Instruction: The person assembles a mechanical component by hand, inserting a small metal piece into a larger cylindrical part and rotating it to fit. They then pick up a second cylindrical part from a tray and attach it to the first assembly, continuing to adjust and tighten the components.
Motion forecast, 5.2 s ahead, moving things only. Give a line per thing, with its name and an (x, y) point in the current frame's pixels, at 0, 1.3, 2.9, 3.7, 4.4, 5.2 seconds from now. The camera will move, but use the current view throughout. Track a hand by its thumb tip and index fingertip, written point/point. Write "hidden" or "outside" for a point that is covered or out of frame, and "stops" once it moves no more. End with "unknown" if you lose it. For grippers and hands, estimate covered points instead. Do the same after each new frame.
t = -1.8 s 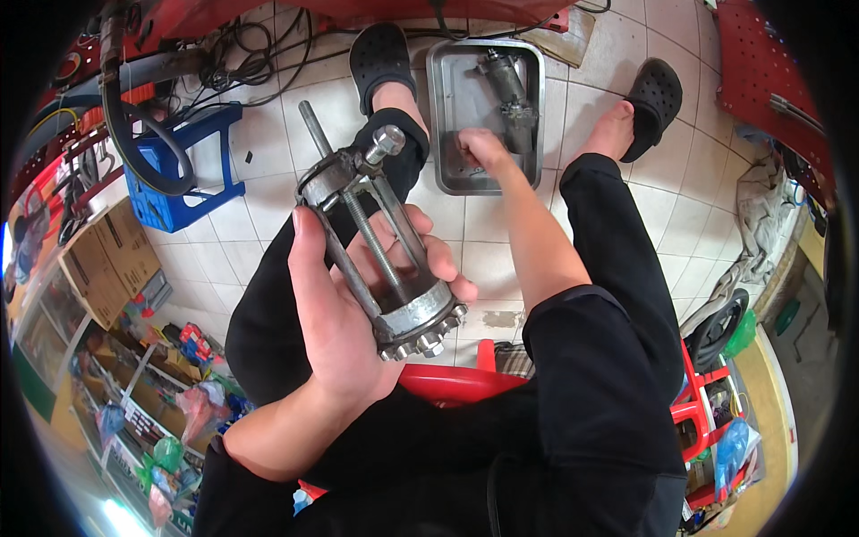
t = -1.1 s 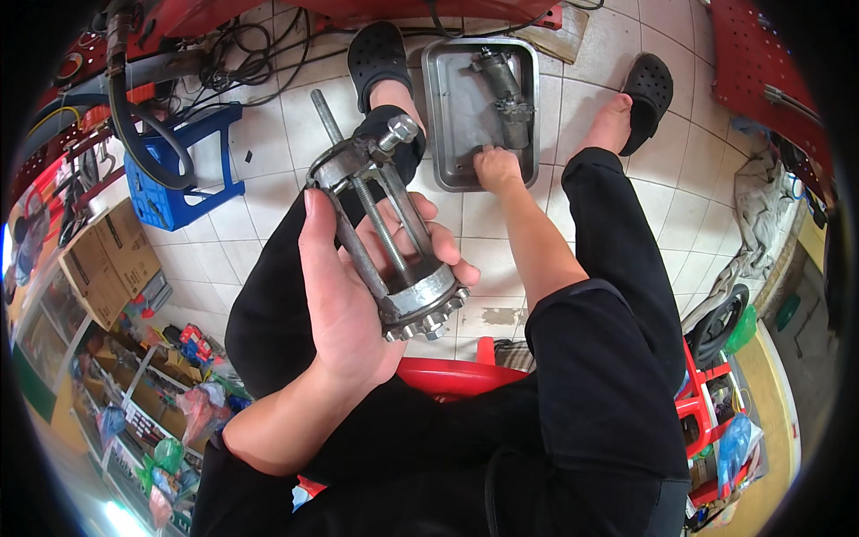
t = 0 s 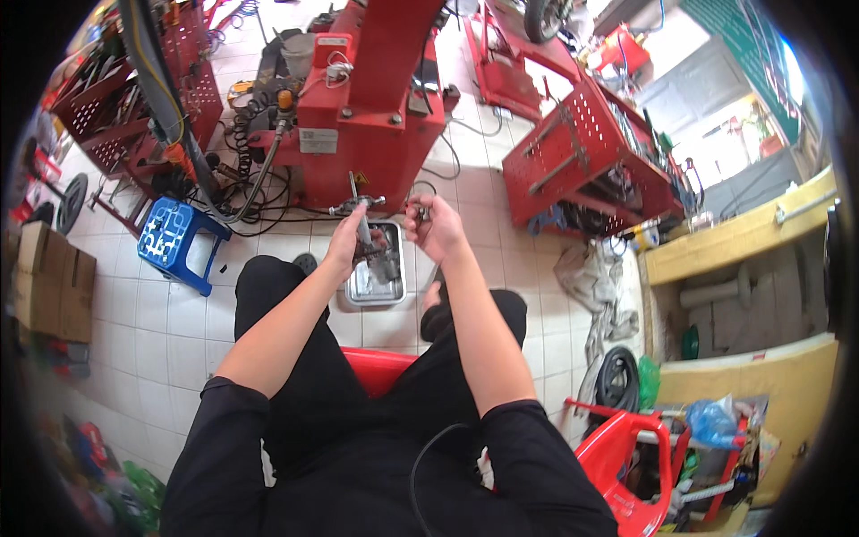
small steel bolt: (421, 212) (388, 221) (381, 217) stops
left hand: (364, 203)/(375, 214) (382, 225)/(373, 217) (376, 218)/(369, 212) stops
right hand: (424, 198)/(412, 198) (390, 221)/(390, 221) stops

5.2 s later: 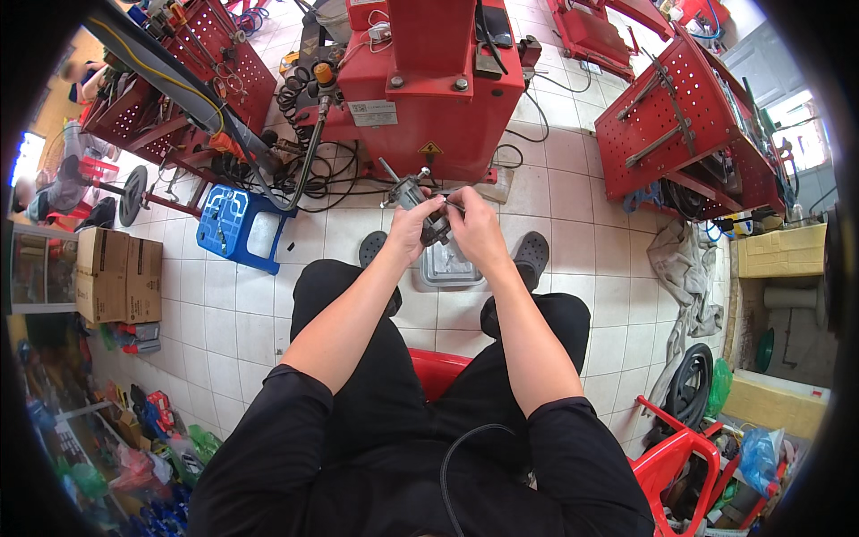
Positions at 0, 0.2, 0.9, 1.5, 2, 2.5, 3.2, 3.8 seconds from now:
left hand: (439, 199)/(429, 192) (439, 199)/(429, 192) (439, 198)/(432, 195) (439, 197)/(433, 195) (447, 201)/(439, 203) (445, 198)/(443, 205) (446, 202)/(439, 200) (445, 206)/(436, 198)
right hand: (450, 207)/(456, 203) (452, 205)/(456, 201) (451, 204)/(455, 198) (452, 201)/(452, 192) (467, 189)/(464, 183) (464, 193)/(461, 188) (460, 196)/(458, 189) (455, 199)/(458, 195)

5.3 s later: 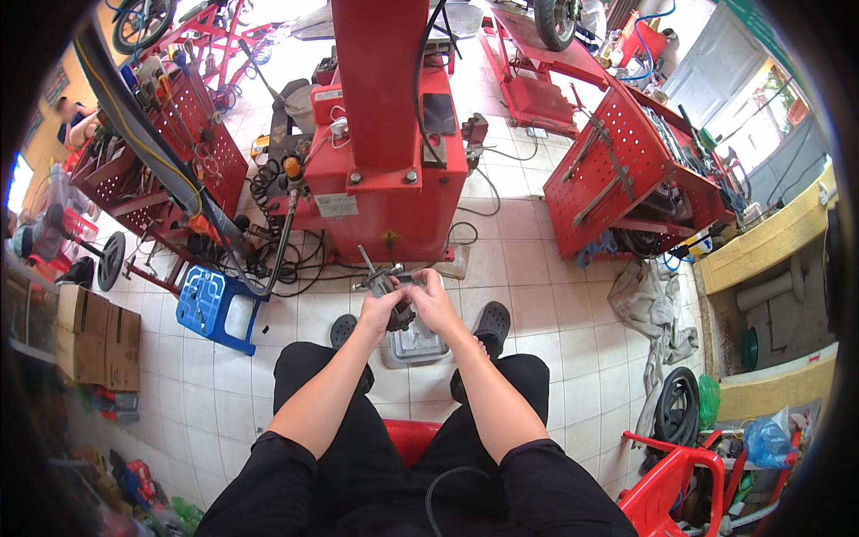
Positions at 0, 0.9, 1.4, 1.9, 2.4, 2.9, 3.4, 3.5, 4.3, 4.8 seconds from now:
right hand: (411, 286)/(417, 275) (408, 294)/(414, 271) (412, 282)/(418, 299) stops

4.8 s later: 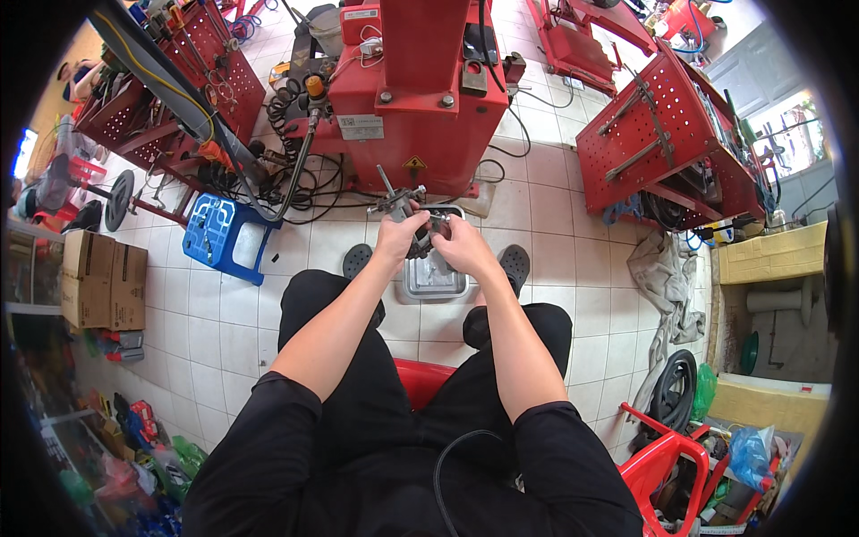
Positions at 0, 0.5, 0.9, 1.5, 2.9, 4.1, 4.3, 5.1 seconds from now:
metal cylindrical puller tool with rods: (407, 219) (408, 220) (408, 220) (415, 224) (426, 233) (417, 225) stops
left hand: (428, 213)/(418, 206) (427, 213)/(417, 205) (429, 213)/(419, 207) (433, 226)/(415, 214) (447, 238)/(430, 225) (432, 219)/(426, 212) (430, 218)/(424, 211) (421, 205)/(417, 210)
right hand: (433, 227)/(444, 236) (440, 215)/(441, 230) (445, 213)/(442, 224) (428, 222)/(432, 220) (460, 211)/(442, 216) (452, 213)/(446, 213) (438, 218)/(440, 216) (444, 215)/(436, 219)

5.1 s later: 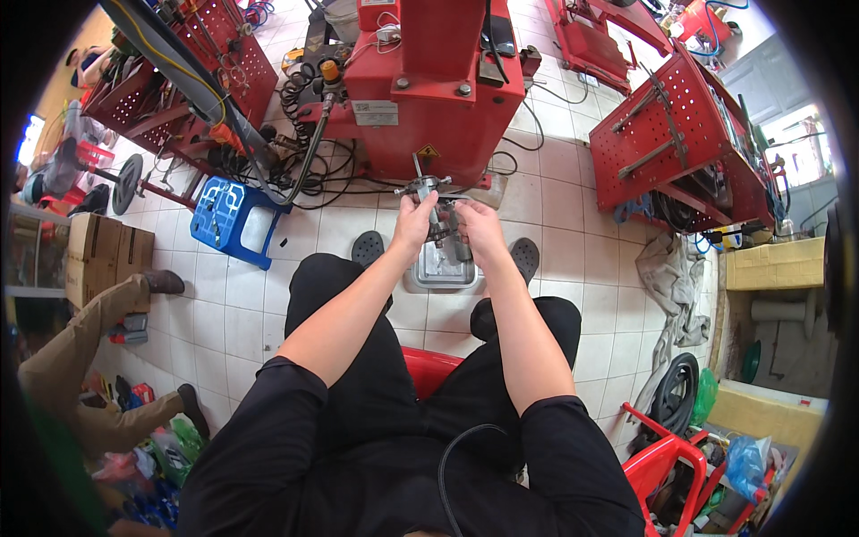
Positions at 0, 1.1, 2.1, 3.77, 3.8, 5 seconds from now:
left hand: (434, 192)/(430, 197) (456, 212)/(452, 200) (445, 203)/(441, 197) (437, 194)/(437, 194) (437, 194)/(437, 194) (443, 199)/(447, 202)
right hand: (457, 203)/(449, 207) (460, 200)/(461, 206) (438, 219)/(450, 225) (437, 215)/(450, 223) (437, 215)/(450, 223) (465, 197)/(466, 194)

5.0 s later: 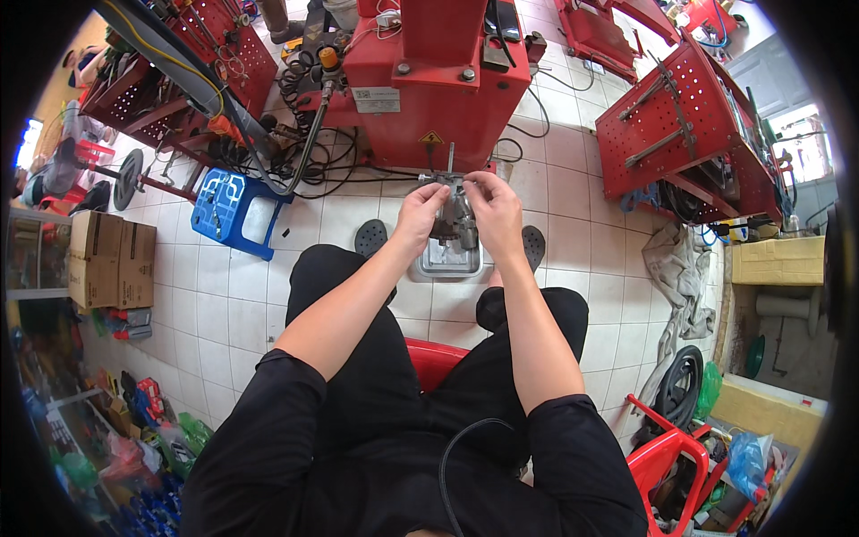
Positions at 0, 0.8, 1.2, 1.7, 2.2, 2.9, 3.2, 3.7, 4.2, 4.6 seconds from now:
right hand: (470, 185)/(471, 182) (464, 191)/(473, 191) (469, 190)/(478, 191) (467, 192)/(475, 191) (470, 194)/(481, 194) (468, 196)/(483, 197) (471, 193)/(484, 195) (469, 194)/(481, 204) (476, 188)/(474, 217) (468, 194)/(482, 199)

